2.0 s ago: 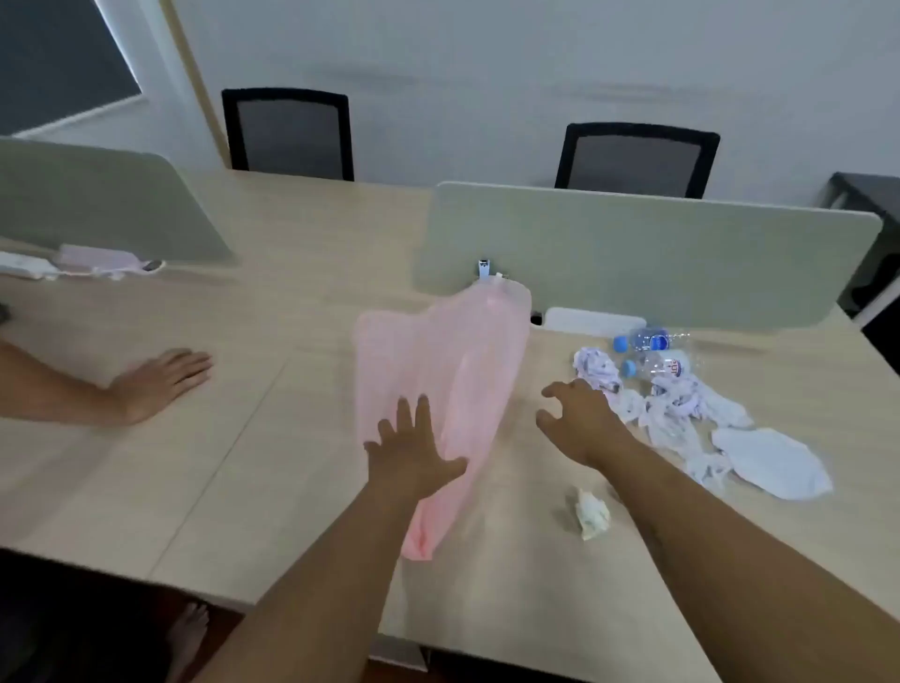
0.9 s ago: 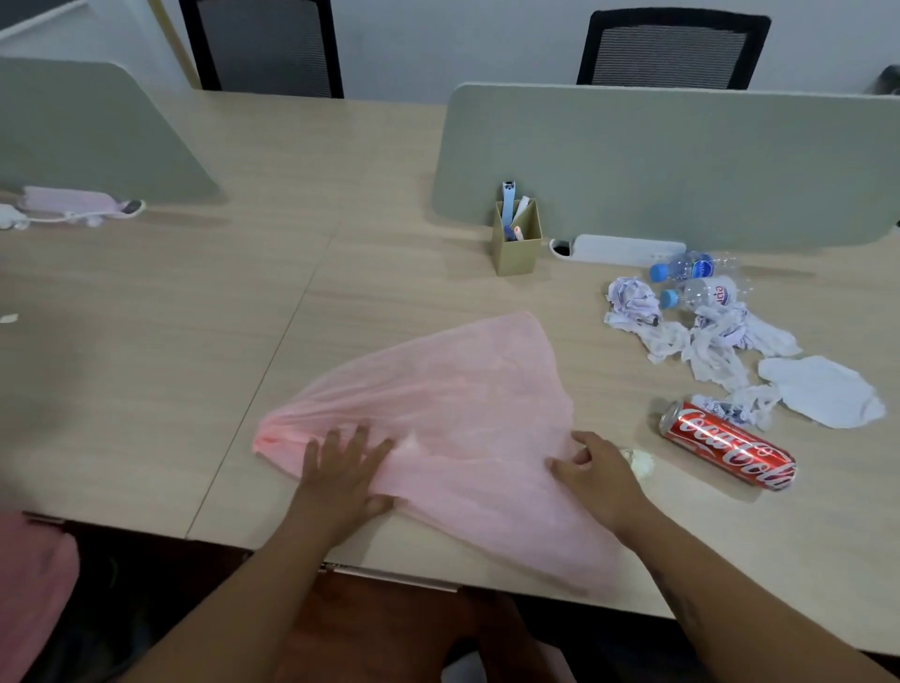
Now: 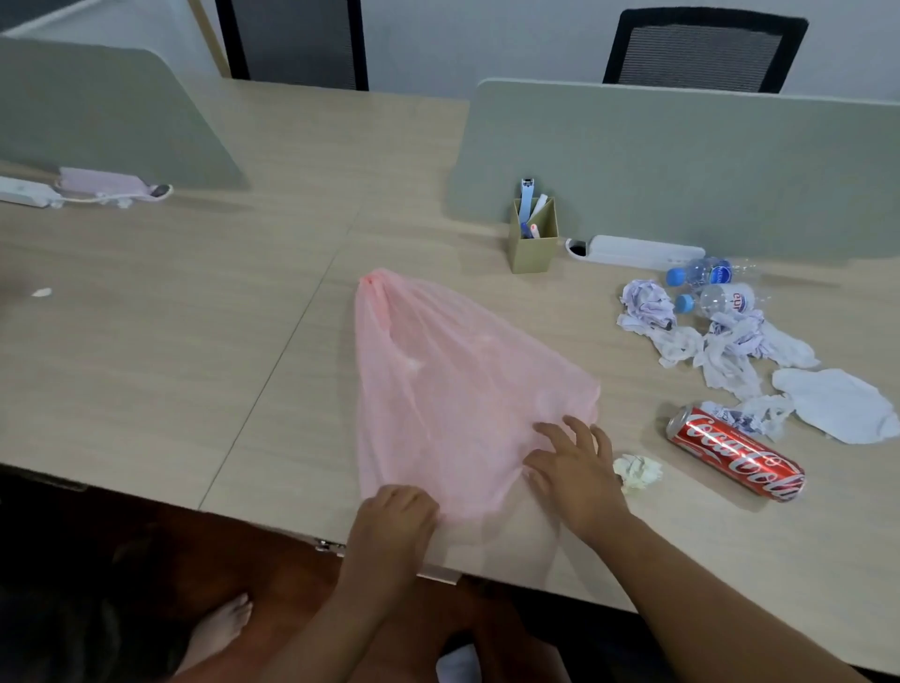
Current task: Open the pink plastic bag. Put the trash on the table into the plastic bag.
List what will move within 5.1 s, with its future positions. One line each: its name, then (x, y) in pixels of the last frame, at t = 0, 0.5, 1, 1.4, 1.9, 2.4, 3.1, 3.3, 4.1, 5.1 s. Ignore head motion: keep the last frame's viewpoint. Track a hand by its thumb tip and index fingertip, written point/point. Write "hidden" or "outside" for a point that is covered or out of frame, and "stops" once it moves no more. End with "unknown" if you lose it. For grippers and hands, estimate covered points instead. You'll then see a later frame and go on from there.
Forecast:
pink plastic bag: (457, 401) (436, 342) (445, 352) (451, 362) (451, 381) (438, 345) (436, 430) (426, 445) (482, 407) (551, 402)
left hand: (433, 519)/(432, 522) (417, 361)/(416, 371) (445, 356)/(432, 369) (375, 315)/(379, 322) (393, 370)/(359, 340) (477, 388)/(418, 298) (384, 218)/(387, 247) (375, 239)/(380, 265) (421, 281)/(407, 263) (552, 361)/(543, 382)
right hand: (534, 476)/(533, 482) (474, 387)/(499, 410) (461, 374)/(478, 398) (462, 376)/(480, 403) (543, 388)/(531, 390) (545, 282)/(524, 299) (569, 263)/(604, 251) (466, 356)/(513, 290) (601, 298)/(606, 284) (631, 426)/(666, 374)

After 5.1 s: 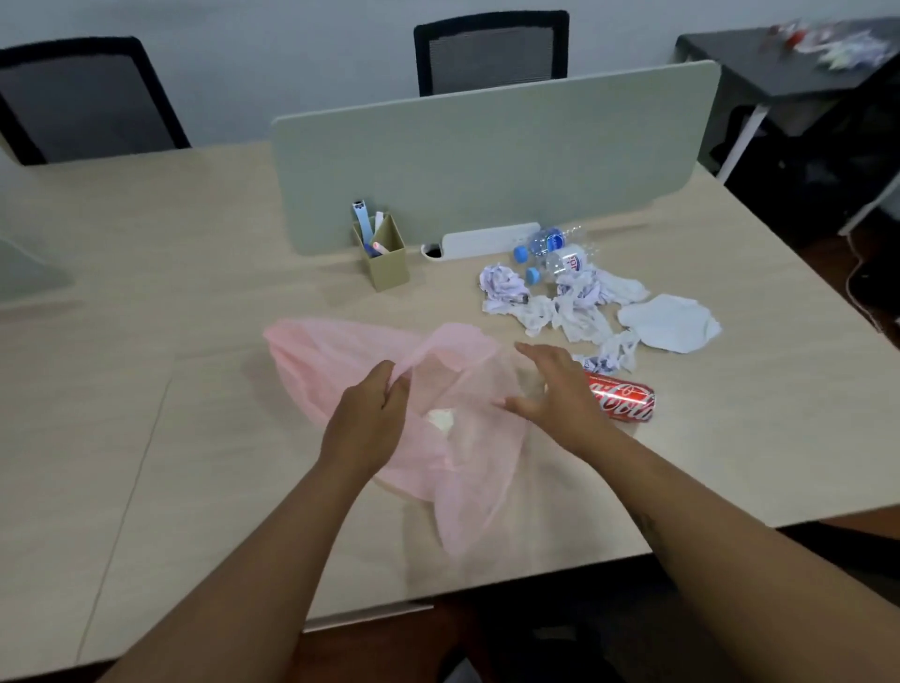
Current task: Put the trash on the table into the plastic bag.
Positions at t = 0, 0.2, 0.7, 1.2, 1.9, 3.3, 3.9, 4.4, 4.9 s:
pink plastic bag: (415, 408) (431, 408) (460, 400) (471, 406) (480, 402) (467, 409) (466, 409) (467, 408) (475, 405)
red Coca-Cola can: (613, 399) (592, 394) (477, 461) stops
crumpled printed paper with tissue: (607, 355) (607, 355) (607, 355) (591, 387) (519, 391) hidden hidden hidden hidden
flat white tissue: (671, 323) (671, 323) (671, 323) (671, 323) (656, 329) (484, 410) stops
crumpled tissue and paper bunch: (578, 307) (578, 307) (578, 307) (578, 307) (578, 307) (548, 359) (467, 394) stops
white tissue with paper scrap: (622, 287) (622, 287) (622, 287) (622, 287) (622, 287) (622, 287) (622, 287) (599, 298) (471, 386)
left hand: (402, 371)/(403, 392) (420, 370)/(425, 387) (465, 372)/(464, 371) (469, 383)/(472, 395) (481, 377)/(492, 385) (445, 382)/(452, 397) (445, 369)/(442, 375) (445, 382)/(446, 387) (449, 344)/(448, 358)
right hand: (498, 403)/(517, 346) (612, 424)/(619, 369) (528, 399)/(532, 351) (591, 404)/(598, 404) (604, 364)/(624, 317) (558, 373)/(559, 367) (508, 422)/(489, 379) (577, 329)/(587, 314) (457, 389)/(448, 381)

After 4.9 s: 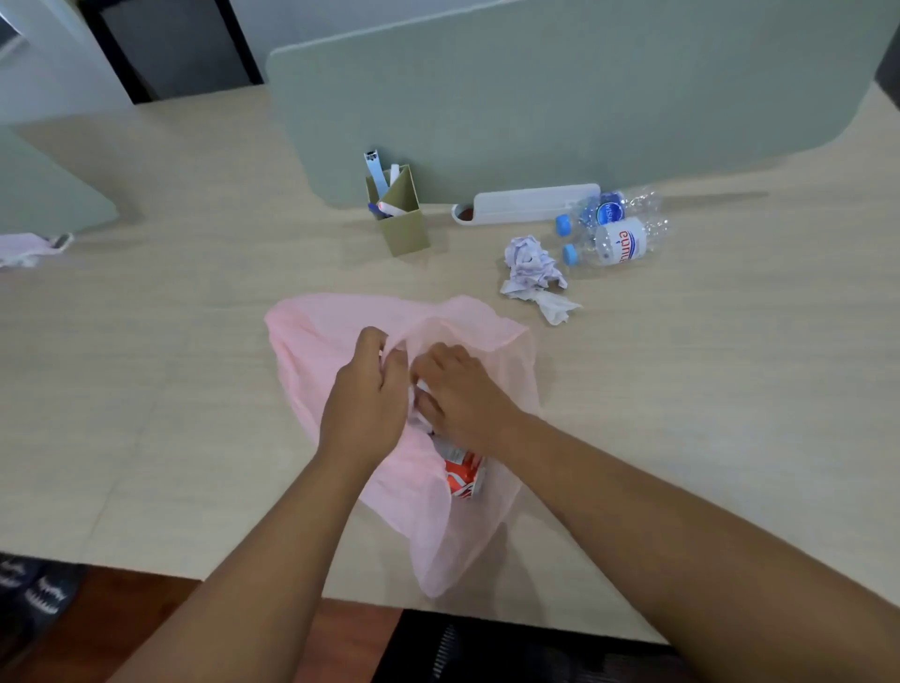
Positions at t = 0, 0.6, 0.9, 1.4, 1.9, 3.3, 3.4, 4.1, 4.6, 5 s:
pink plastic bag: (415, 423) (416, 431) (423, 436) (409, 427) (410, 424) (391, 418) (389, 416) (382, 417) (387, 418) (389, 414)
crumpled paper ball with tissue: (533, 269) (524, 267) (533, 292) (441, 381) (450, 356) stops
water bottle with white label: (616, 242) (616, 242) (616, 242) (616, 242) (616, 242) (393, 392) (390, 377) (399, 338) stops
water bottle with blue label: (605, 213) (605, 213) (605, 213) (605, 213) (605, 213) (605, 213) (605, 213) (597, 214) (558, 287) (387, 373)
left hand: (395, 344)/(394, 360) (373, 354)/(374, 371) (367, 357)/(368, 378) (362, 318)/(377, 346) (388, 308)/(376, 344) (312, 322)/(295, 357) (315, 324)/(293, 357) (368, 278)/(366, 312) (372, 282)/(370, 309) (358, 294)/(358, 302)
right hand: (412, 394)/(418, 378) (522, 308)/(520, 257) (525, 313)/(527, 294) (438, 396)/(440, 370) (522, 305)/(518, 298) (387, 424)/(401, 374) (394, 407)/(396, 365) (615, 251)/(602, 192) (555, 310)/(573, 272) (350, 397)/(383, 345)

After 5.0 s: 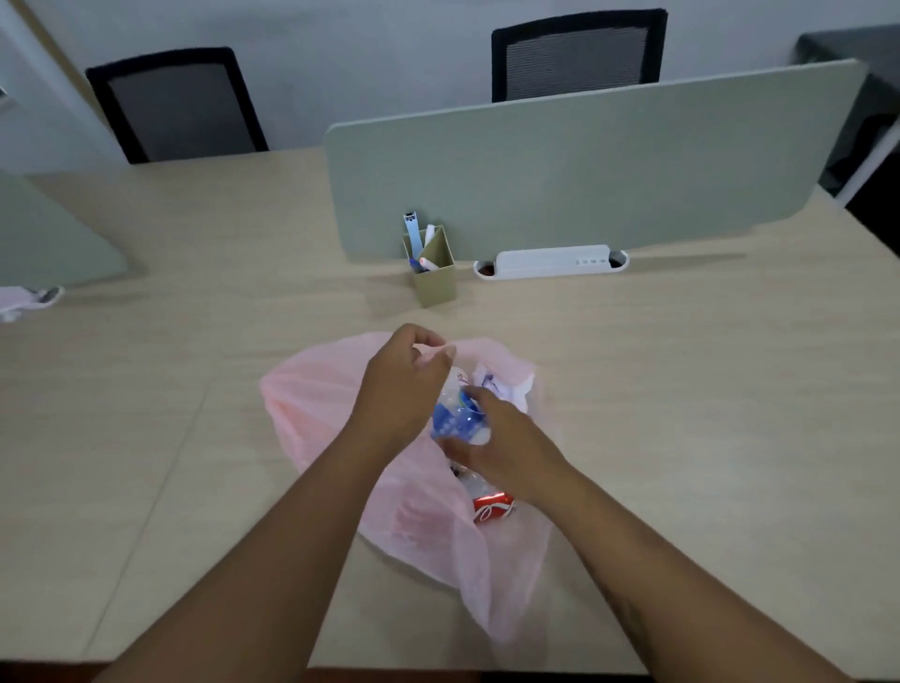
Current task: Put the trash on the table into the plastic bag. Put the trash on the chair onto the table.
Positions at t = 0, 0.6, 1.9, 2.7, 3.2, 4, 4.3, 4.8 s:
pink plastic bag: (422, 465) (431, 464) (514, 392) stops
red Coca-Cola can: (487, 500) (487, 500) (515, 395) (518, 411) stops
left hand: (448, 339)/(445, 347) (374, 406)/(379, 420) (400, 362)/(374, 338) (580, 635)/(595, 576) (572, 632)/(583, 575) outside outside outside
right hand: (434, 442)/(454, 390) (537, 458)/(537, 470) (684, 348)/(683, 346) outside outside outside outside outside

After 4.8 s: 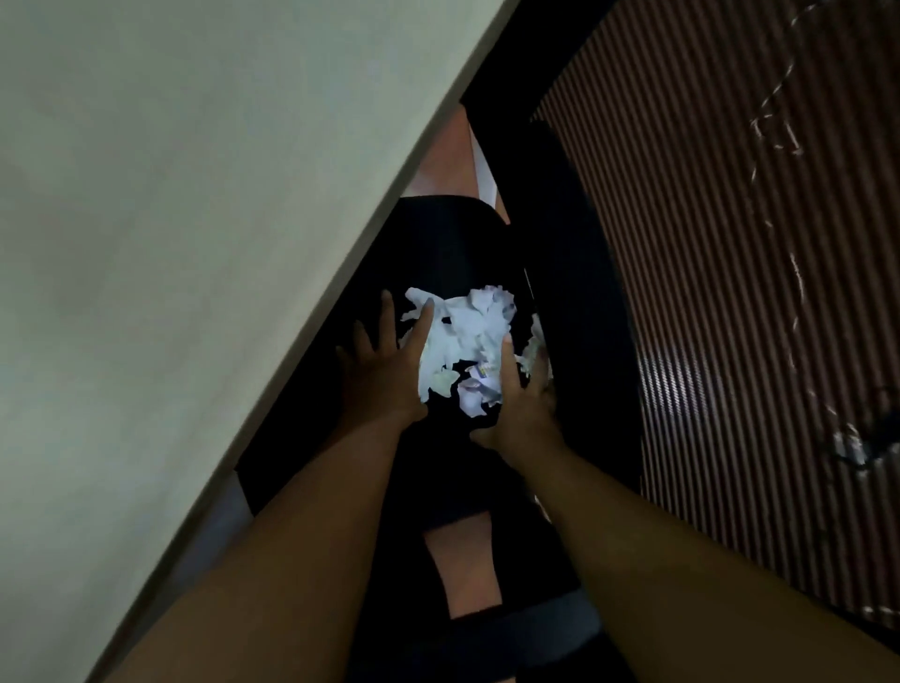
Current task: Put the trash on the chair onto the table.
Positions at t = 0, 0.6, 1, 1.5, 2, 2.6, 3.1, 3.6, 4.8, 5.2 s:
black mesh office chair: (605, 352) (605, 352) (605, 352) (605, 352) (605, 352) (605, 352) (605, 352) (592, 372) (431, 449) (308, 482)
bunch of white and yellow crumpled papers: (461, 345) (467, 340) (469, 340) (486, 345) (369, 153) outside stops
crumpled white paper ball: (491, 304) (495, 309) (491, 316) (527, 309) (436, 10) outside stops
left hand: (425, 404)/(426, 299) (427, 363)/(440, 321) (429, 363)/(436, 334) (431, 375)/(437, 327) (278, 311)/(243, 205) outside (161, 543)/(147, 408) (155, 552)/(133, 395) (96, 578)/(130, 461) outside
right hand: (472, 431)/(510, 335) (474, 390)/(488, 326) (476, 373)/(484, 332) (492, 406)/(511, 331) (455, 292)/(448, 129) (35, 379)/outside unknown

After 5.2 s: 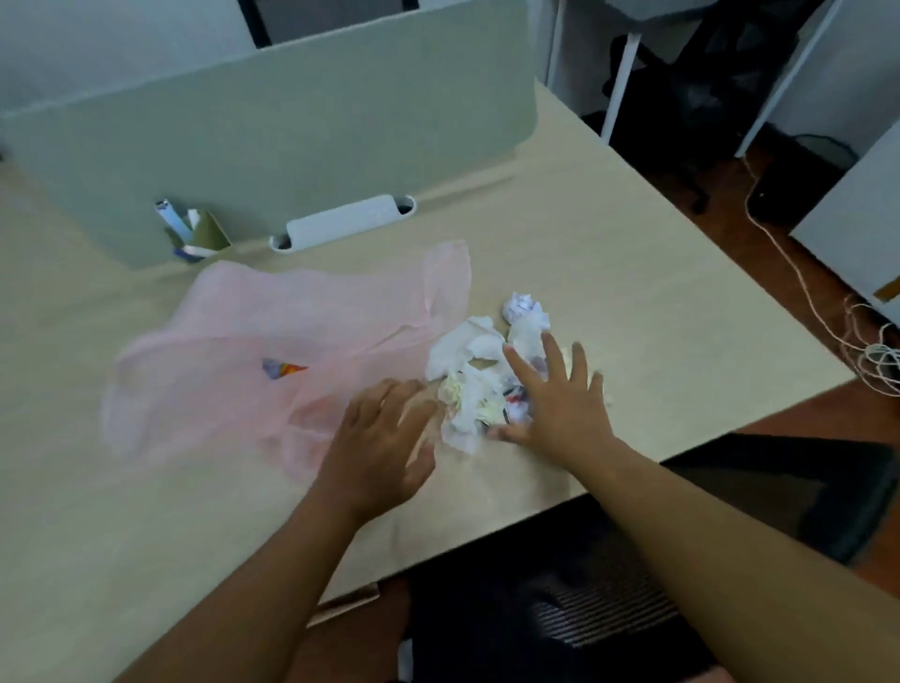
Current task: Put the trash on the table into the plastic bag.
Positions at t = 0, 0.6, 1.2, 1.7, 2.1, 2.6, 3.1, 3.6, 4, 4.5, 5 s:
pink plastic bag: (288, 359) (328, 361) (289, 342) (330, 364) (342, 368) (337, 356) (325, 359) (337, 364) (334, 351) (335, 362) (283, 195)
red Coca-Cola can: (290, 370) (290, 370) hidden hidden hidden hidden hidden hidden hidden (309, 426) (266, 306)
bunch of white and yellow crumpled papers: (485, 377) (472, 383) (245, 308) (325, 311) (325, 311) (325, 311) (325, 311) (325, 311) (325, 311) (305, 328) hidden
white tissue with yellowish crumpled paper: (573, 375) (573, 375) (573, 375) (573, 375) (478, 384) (432, 355) (353, 325) (353, 325) (353, 325) hidden hidden
crumpled white paper ball: (523, 311) (523, 311) (523, 311) (523, 311) (523, 311) (523, 311) (523, 311) (510, 336) (319, 332) (306, 338) hidden
left hand: (424, 440)/(426, 402) (216, 327)/(203, 301) (133, 213)/(120, 267) (245, 228)/(227, 270) (299, 245)/(286, 283) (245, 211)/(238, 266) (203, 213)/(194, 269) (294, 230)/(283, 275) (273, 218)/(243, 241) (191, 350)/(203, 348) outside
right hand: (487, 427)/(510, 348) (478, 406)/(491, 392) (231, 325)/(257, 294) (436, 360)/(461, 306) (448, 426)/(482, 360) (431, 343)/(437, 347) (323, 319)/(341, 256) (500, 348)/(504, 333) (342, 306)/(373, 254) (458, 312)/(458, 308) outside/(428, 12)

